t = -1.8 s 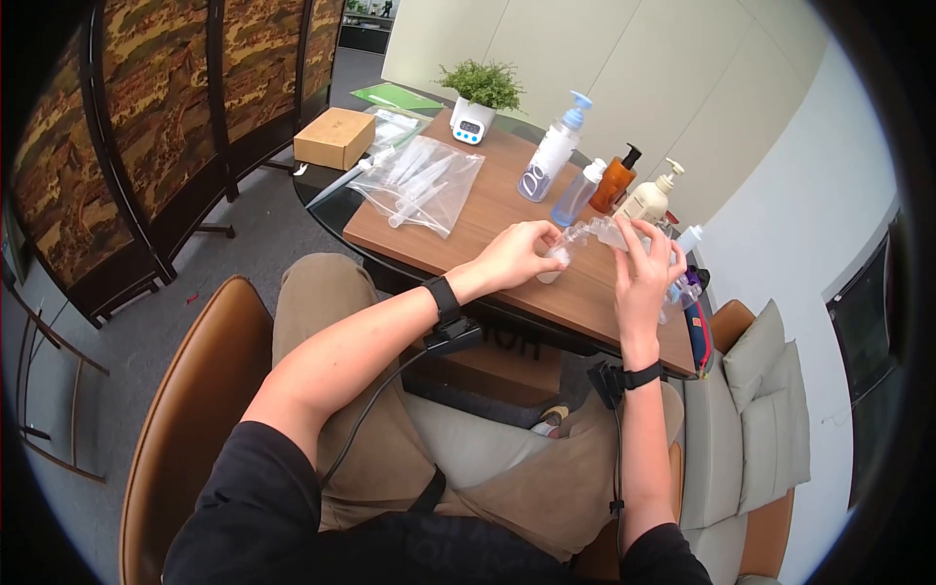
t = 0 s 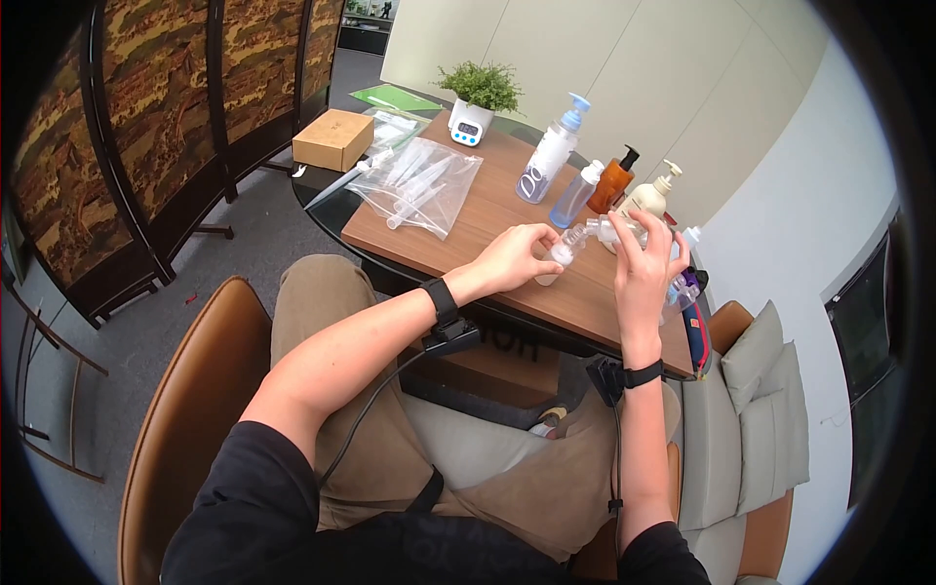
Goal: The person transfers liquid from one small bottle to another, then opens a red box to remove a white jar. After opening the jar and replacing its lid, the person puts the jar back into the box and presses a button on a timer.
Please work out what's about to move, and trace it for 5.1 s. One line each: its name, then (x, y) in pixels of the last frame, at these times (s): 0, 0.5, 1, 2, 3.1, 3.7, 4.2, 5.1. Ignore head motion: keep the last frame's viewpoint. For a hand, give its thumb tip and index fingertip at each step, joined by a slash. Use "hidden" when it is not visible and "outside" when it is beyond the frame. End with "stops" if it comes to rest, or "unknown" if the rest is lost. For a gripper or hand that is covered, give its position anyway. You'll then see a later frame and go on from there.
small clear plastic bottle: (563, 253) (564, 254) (564, 254) (563, 255) (558, 256) (554, 252) (534, 231) (539, 234)
small clear plastic bottle: (613, 234) (613, 232) (613, 231) (615, 231) (608, 250) (587, 259) stops
right hand: (624, 246)/(614, 215) (627, 247)/(613, 214) (628, 246)/(613, 214) (629, 249)/(612, 215) (606, 265)/(620, 237) (585, 260)/(603, 251) (590, 268)/(614, 249) (608, 332)/(604, 339)

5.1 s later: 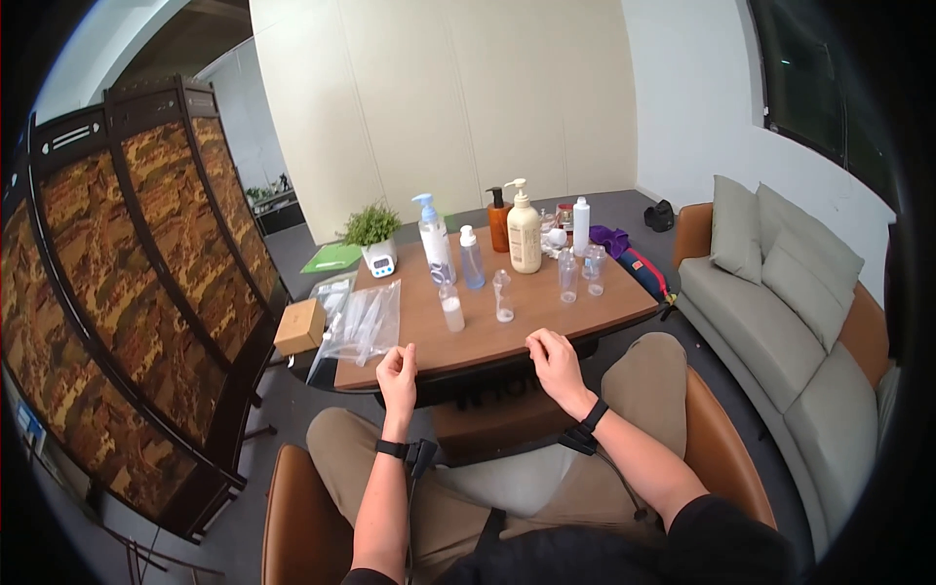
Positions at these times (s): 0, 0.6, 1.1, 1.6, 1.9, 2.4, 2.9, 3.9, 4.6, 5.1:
left hand: (410, 344)/(413, 367) (415, 379)/(421, 415) (416, 379)/(422, 414) (418, 380)/(423, 414) (418, 380)/(424, 414) (418, 381)/(425, 415) (419, 381)/(425, 415) (428, 389)/(439, 408) (444, 376)/(447, 396) (456, 295)/(443, 323)
right hand: (529, 338)/(534, 344) (538, 373)/(563, 392) (537, 374)/(560, 393) (537, 375)/(559, 392) (537, 376)/(558, 393) (537, 377)/(557, 392) (536, 377)/(552, 393) (536, 369)/(552, 388) (545, 323)/(545, 334) (519, 245)/(521, 244)

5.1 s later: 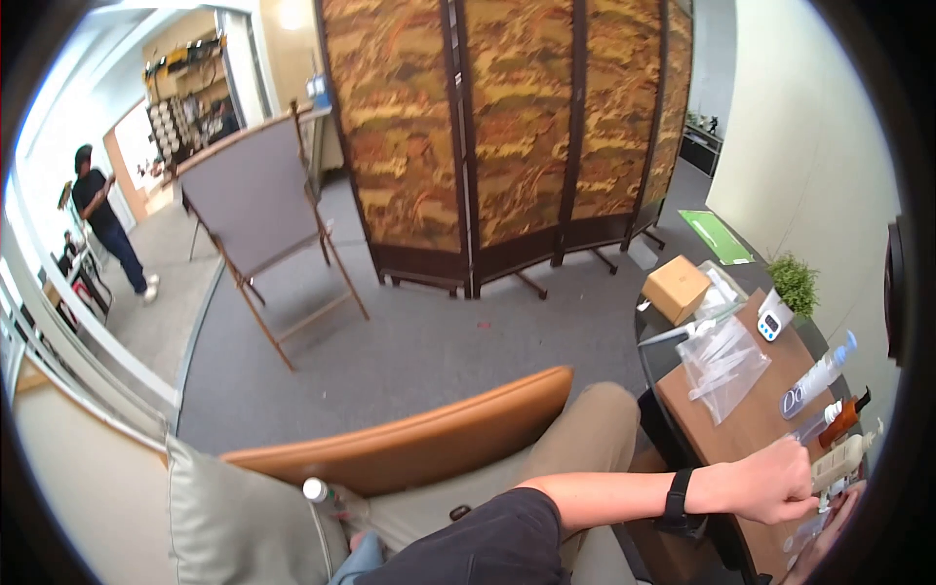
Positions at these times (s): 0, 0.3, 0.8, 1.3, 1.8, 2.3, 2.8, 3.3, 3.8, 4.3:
small clear plastic bottle: (772, 452) (772, 452) (772, 452) (772, 452) (772, 452) (806, 455) (843, 475) (817, 486) (818, 471) (814, 465)
small clear plastic bottle: (789, 494) (789, 494) (789, 494) (789, 494) (789, 494) (789, 494) (789, 494) (787, 490) (781, 453) (785, 456)
left hand: (803, 500)/(776, 500) (828, 451)/(803, 444) (823, 416)/(804, 407) (806, 409)/(788, 413) (803, 381)/(778, 403) (803, 404)/(780, 410) (791, 494)/(809, 465) (787, 498)/(801, 475) (784, 461)/(790, 438) (788, 463)/(794, 440)

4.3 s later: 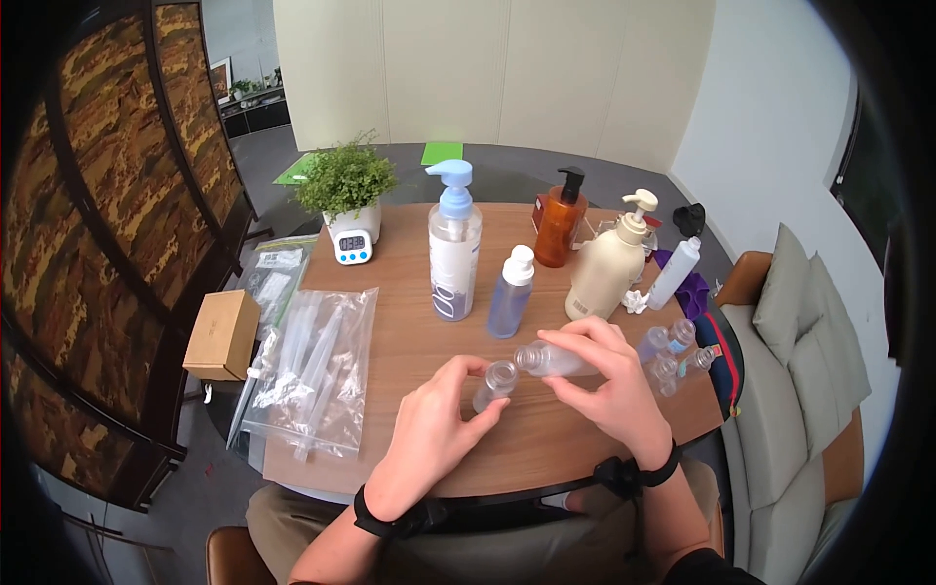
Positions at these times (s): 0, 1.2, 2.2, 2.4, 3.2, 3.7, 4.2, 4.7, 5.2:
right hand: (551, 383)/(542, 338) (566, 376)/(545, 338) (573, 374)/(548, 337) (573, 373)/(549, 337) (577, 373)/(551, 336) (579, 372)/(554, 336) (582, 372)/(555, 336) stops

